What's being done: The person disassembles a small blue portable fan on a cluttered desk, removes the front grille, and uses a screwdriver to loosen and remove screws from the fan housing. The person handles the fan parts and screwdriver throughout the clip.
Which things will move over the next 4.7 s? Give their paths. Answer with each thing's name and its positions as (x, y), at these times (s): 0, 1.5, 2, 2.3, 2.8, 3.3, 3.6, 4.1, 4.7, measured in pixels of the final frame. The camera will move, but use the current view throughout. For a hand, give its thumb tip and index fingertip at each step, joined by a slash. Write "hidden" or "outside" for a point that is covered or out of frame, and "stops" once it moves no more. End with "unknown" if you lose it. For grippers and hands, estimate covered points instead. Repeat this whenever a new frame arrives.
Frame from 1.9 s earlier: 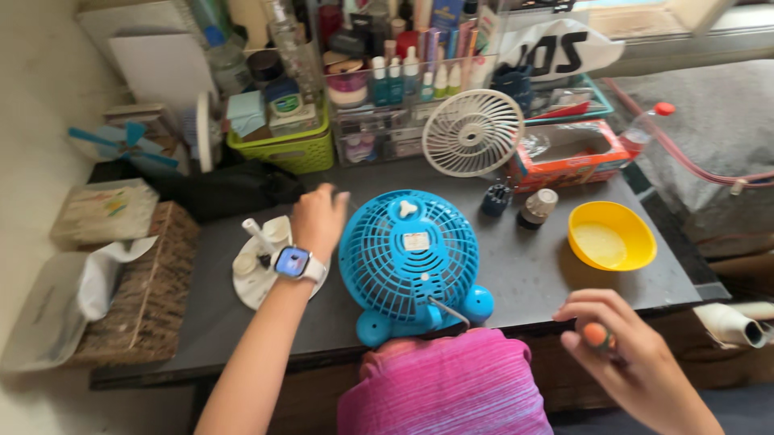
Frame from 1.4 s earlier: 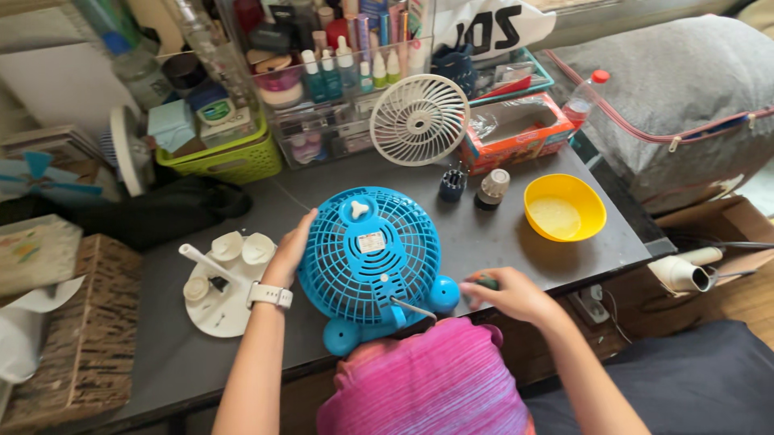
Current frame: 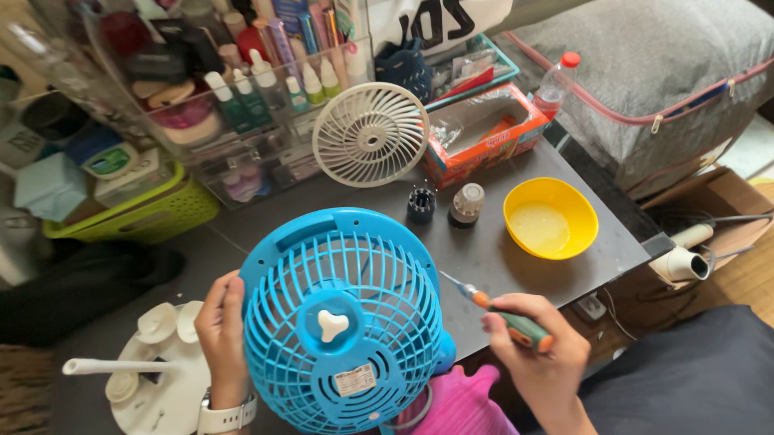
green and orange screwdriver: (502, 314) (475, 313) (469, 311) (507, 310) (488, 310) (477, 311) (478, 314) (488, 309) (477, 304)
right hand: (492, 316)/(502, 302) (464, 317)/(473, 297) (470, 337)/(463, 308) (507, 328)/(502, 300) (486, 318)/(487, 299) (477, 327)/(474, 303) (478, 328)/(473, 304) (484, 314)/(489, 298) (468, 307)/(478, 295)

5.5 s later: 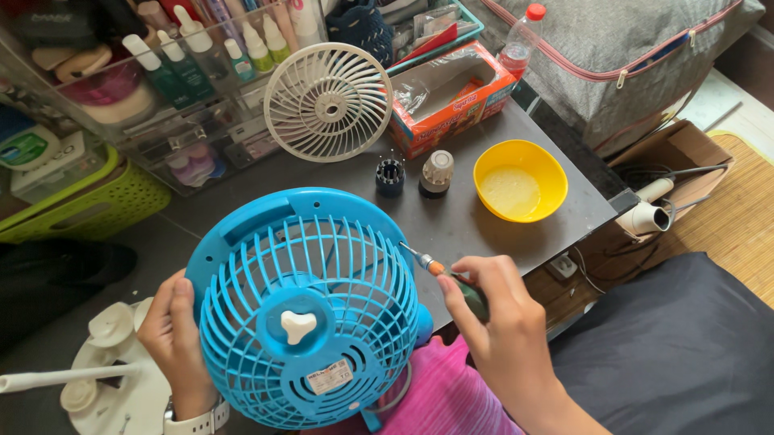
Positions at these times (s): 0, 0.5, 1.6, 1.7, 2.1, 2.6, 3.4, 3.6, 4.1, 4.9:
green and orange screwdriver: (450, 279) (452, 266) (465, 269) (464, 268) (464, 263) (452, 259) (453, 253) (438, 251) (445, 254) (445, 258)
left hand: (182, 283)/(199, 270) (197, 275)/(209, 262) (197, 263)/(210, 252) (196, 263)/(208, 255) (192, 276)/(200, 266) (184, 280)/(189, 264) (182, 282)/(188, 265) (179, 279)/(185, 262) (180, 279)/(191, 262) (184, 279)/(195, 264)
right hand: (443, 285)/(456, 272) (445, 275)/(460, 268) (459, 273)/(469, 258) (456, 274)/(468, 259) (458, 262)/(468, 260) (447, 271)/(473, 277) (447, 253)/(468, 263) (444, 271)/(461, 268) (460, 281)/(463, 241) (441, 277)/(469, 272)

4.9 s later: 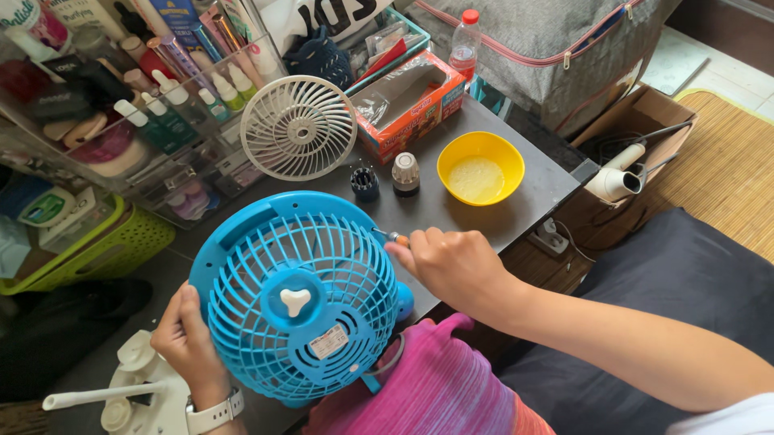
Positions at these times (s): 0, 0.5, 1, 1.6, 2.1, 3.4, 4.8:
left hand: (187, 291)/(196, 279) (184, 293)/(195, 279) (185, 292)/(197, 280) (186, 292)/(200, 280) (185, 295)/(199, 281) (185, 296)/(199, 282) (183, 293)/(207, 292)
right hand: (400, 257)/(424, 249) (399, 270)/(399, 245) (420, 252)/(406, 234) (412, 250)/(425, 247) (425, 277)/(410, 258) (406, 242)/(429, 244) (416, 255)/(408, 240)

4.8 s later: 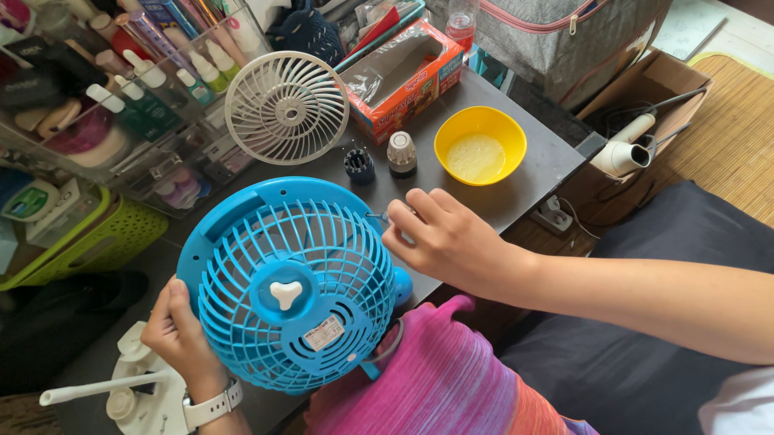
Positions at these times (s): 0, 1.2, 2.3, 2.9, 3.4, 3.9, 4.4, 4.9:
blue portable fan: (287, 284) (293, 290) stops
green and orange screwdriver: (393, 219) (393, 196) (403, 238) (381, 232) (392, 231) (382, 223) (385, 226) (376, 227)
left hand: (174, 283)/(200, 281) (293, 204)/(277, 202) (295, 200)/(279, 201) (294, 198)/(277, 198) (290, 200)/(273, 201) stops
right hand: (416, 239)/(406, 223) (371, 222)/(385, 216) (399, 246)/(401, 232) (401, 264)/(386, 250) (392, 241)/(410, 234) (410, 237)/(389, 209) (401, 239)/(410, 242) (401, 254)/(389, 233)

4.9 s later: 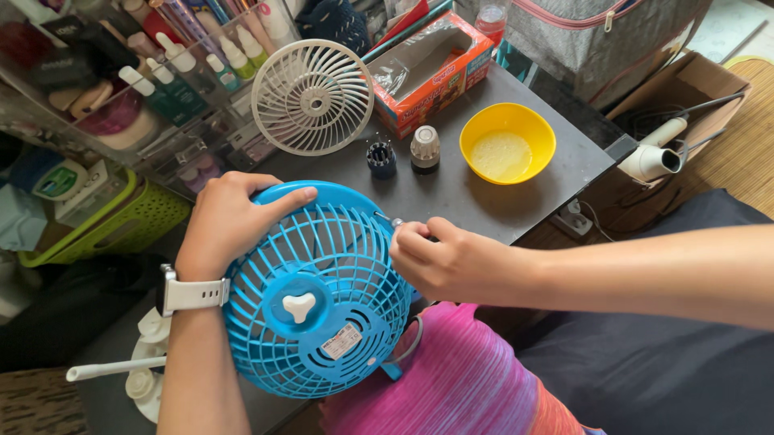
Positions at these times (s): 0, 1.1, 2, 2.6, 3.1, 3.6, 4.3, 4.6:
green and orange screwdriver: (400, 226) (407, 223) (411, 221) (411, 222) (414, 224) (458, 226) (427, 238) (424, 237)
right hand: (424, 255)/(413, 234) (425, 239)/(434, 235) (435, 237)/(428, 218) (445, 239)/(440, 227) (442, 241)/(427, 224) (450, 234)/(465, 213) (425, 253)/(435, 235) (430, 259)/(428, 243)

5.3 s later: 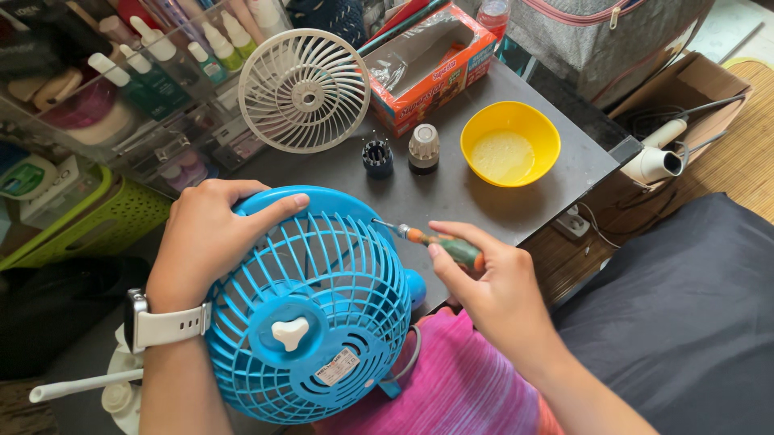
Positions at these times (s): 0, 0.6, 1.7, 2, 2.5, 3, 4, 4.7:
green and orange screwdriver: (435, 243) (415, 246) (415, 244) (414, 246) (411, 246) (415, 242) (411, 254) (409, 248)
right hand: (437, 259)/(435, 236) (432, 277)/(424, 228) (438, 274)/(425, 250) (423, 271)/(419, 245) (428, 276)/(415, 241) (445, 278)/(422, 230) (413, 269)/(429, 272) (436, 287)/(414, 240)

